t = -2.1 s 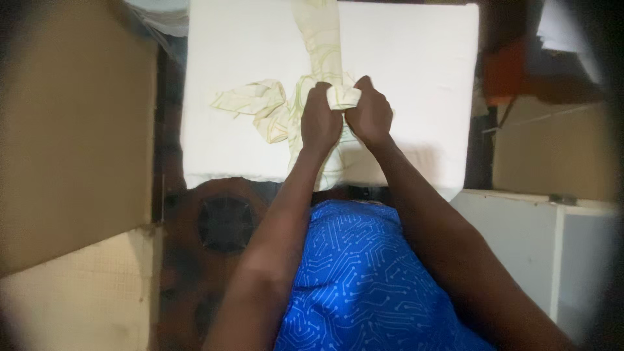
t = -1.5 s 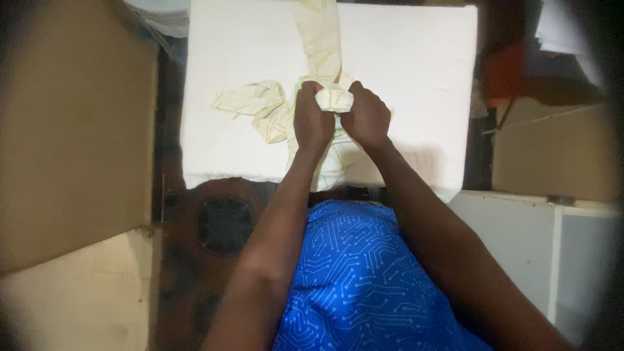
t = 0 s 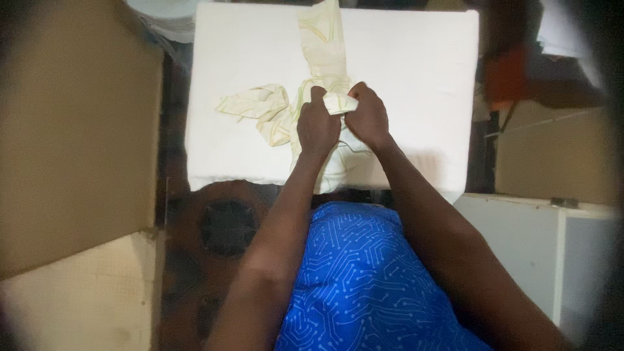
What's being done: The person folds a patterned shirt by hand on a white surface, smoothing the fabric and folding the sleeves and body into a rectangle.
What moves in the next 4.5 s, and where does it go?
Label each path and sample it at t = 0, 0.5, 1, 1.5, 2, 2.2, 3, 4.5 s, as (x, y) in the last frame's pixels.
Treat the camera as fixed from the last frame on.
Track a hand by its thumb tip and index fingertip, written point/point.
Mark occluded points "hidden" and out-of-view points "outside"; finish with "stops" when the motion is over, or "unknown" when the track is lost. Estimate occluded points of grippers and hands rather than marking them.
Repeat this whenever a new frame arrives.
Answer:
right hand: (344, 108)/(351, 97) (345, 107)/(352, 95) (342, 102)/(347, 89) (360, 100)/(369, 92) (338, 110)/(347, 94) (351, 113)/(352, 102) (355, 102)/(363, 97) (329, 113)/(338, 103)

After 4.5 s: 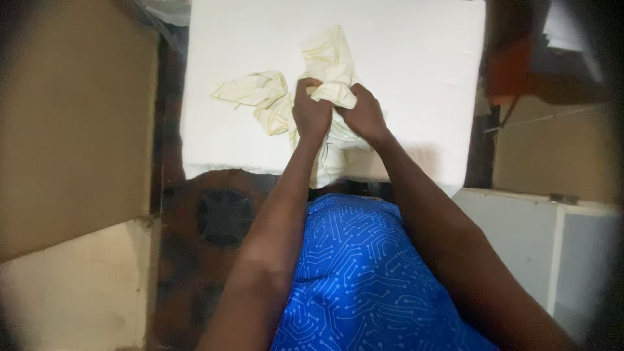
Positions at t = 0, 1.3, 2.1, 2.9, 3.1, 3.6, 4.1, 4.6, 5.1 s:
cream shirt with green and orange pattern: (291, 107) (301, 107) (299, 104) (301, 106) (292, 111) (302, 110) (302, 111) (295, 111) (305, 113)
left hand: (330, 99)/(319, 86) (342, 104)/(336, 96) (331, 94)/(322, 81) (338, 106)/(335, 89) (326, 96)/(319, 84) (347, 100)/(336, 92) (346, 98)/(344, 92) (326, 99)/(321, 95) (360, 102)/(349, 90)
right hand: (334, 104)/(343, 94) (363, 90)/(364, 78) (349, 88)/(358, 78) (357, 92)/(350, 88) (336, 102)/(337, 95) (368, 90)/(374, 79) (355, 97)/(365, 88) (345, 100)/(344, 87) (365, 88)/(365, 81)

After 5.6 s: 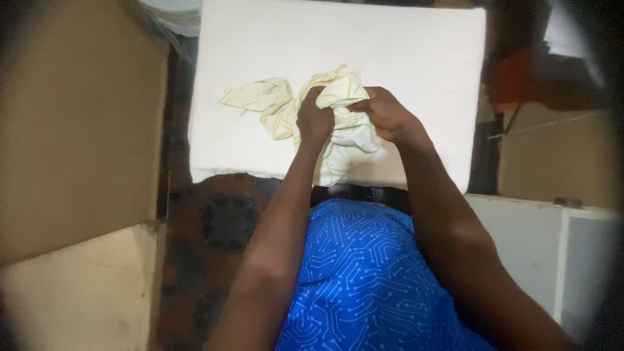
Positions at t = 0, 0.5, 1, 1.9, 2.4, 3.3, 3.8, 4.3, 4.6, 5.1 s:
cream shirt with green and orange pattern: (295, 115) (331, 117) (329, 120) (328, 120) (314, 112) (305, 125) (302, 135) (307, 131) (306, 129) (279, 76)
left hand: (326, 106)/(325, 89) (339, 104)/(344, 99) (330, 86)/(349, 87) (312, 88)/(311, 93) (227, 75)/(217, 90) (202, 124)/(195, 128) (256, 170)/(252, 172) (277, 124)/(268, 107) (260, 124)/(253, 115) (224, 49)/(220, 35)
right hand: (347, 106)/(338, 96) (368, 93)/(372, 73) (349, 107)/(368, 83) (411, 57)/(400, 68) (544, 30)/(527, 47) (514, 112)/(517, 115) (432, 161)/(430, 168) (428, 134)/(432, 121) (454, 119)/(456, 112) (492, 33)/(497, 22)

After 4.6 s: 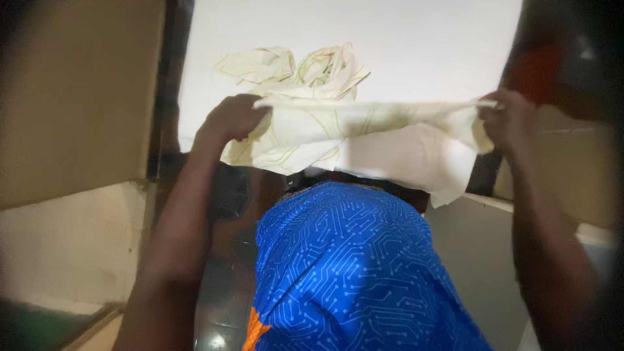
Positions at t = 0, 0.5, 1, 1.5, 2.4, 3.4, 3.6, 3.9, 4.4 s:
cream shirt with green and orange pattern: (317, 112) (292, 52) (327, 41) (284, 95) (286, 86) (291, 98) (299, 98) (296, 96) (285, 96)
left hand: (268, 104)/(260, 93) (232, 15)/outside (226, 85)/(221, 71) (258, 138)/(244, 133) (264, 17)/(259, 24) (264, 98)/(258, 105) (287, 100)/(277, 105) (246, 116)/(240, 120) (242, 130)/(233, 125)
right hand: (479, 112)/(482, 105) (543, 18)/(551, 4) (491, 114)/(495, 104) (479, 169)/(475, 163) (400, 153)/(402, 142) (470, 136)/(481, 129) (424, 155)/(434, 143) (419, 161)/(439, 136) (409, 116)/(412, 115)

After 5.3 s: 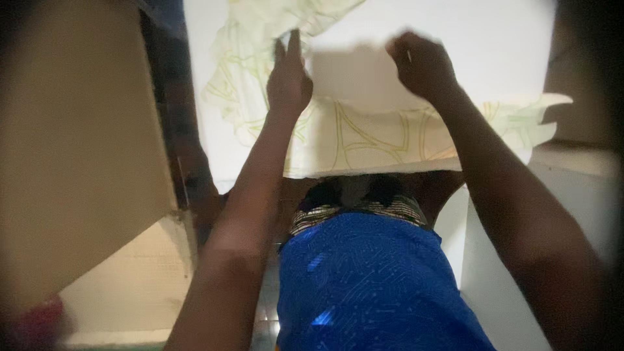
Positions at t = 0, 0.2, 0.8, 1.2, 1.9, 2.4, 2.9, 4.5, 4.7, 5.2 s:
cream shirt with green and orange pattern: (265, 78) (264, 63) (267, 74) (272, 64) (303, 99) (310, 110) (303, 111) (240, 95) (242, 94) (246, 97)
left hand: (298, 67)/(294, 27) (295, 74)/(276, 27) (283, 105)/(273, 100) (297, 94)/(292, 92) (321, 94)/(319, 66) (314, 92)/(307, 96) (307, 101)/(307, 81) (308, 159)/(291, 104) (309, 159)/(292, 102) (303, 165)/(288, 109)
right hand: (393, 48)/(395, 52) (444, 113)/(452, 94) (495, 101)/(495, 90) (521, 105)/(529, 101) (325, 161)/(327, 160) (312, 166)/(313, 176) (288, 179)/(288, 191) (367, 85)/(391, 84) (297, 124)/(309, 88) (369, 81)/(392, 64)

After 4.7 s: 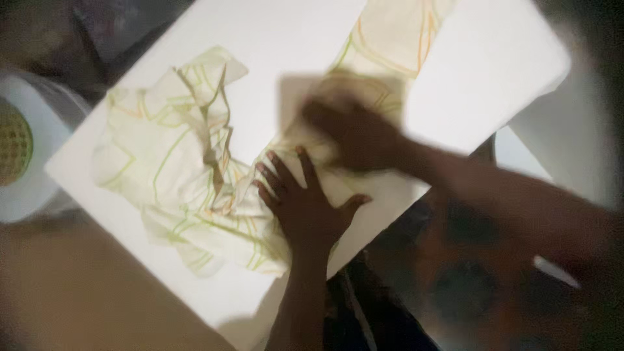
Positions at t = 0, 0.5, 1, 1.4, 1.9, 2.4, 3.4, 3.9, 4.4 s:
cream shirt with green and orange pattern: (234, 185) (241, 186) (246, 187) (238, 183) (234, 183) (225, 171) (226, 177) (230, 168) (218, 174)
left hand: (372, 195)/(297, 145) (371, 208)/(299, 156) (372, 210)/(300, 153) (365, 198)/(300, 148) (370, 199)/(297, 145) (331, 203)/(249, 167) (295, 200)/(252, 172) (294, 196)/(253, 167) (320, 221)/(267, 164)
right hand: (322, 162)/(302, 109) (368, 33)/outside (375, 36)/outside (327, 195)/(303, 156) (390, 50)/(395, 11) (312, 175)/(307, 118) (360, 58)/(369, 11) (324, 288)/(304, 251) (373, 98)/(387, 39)

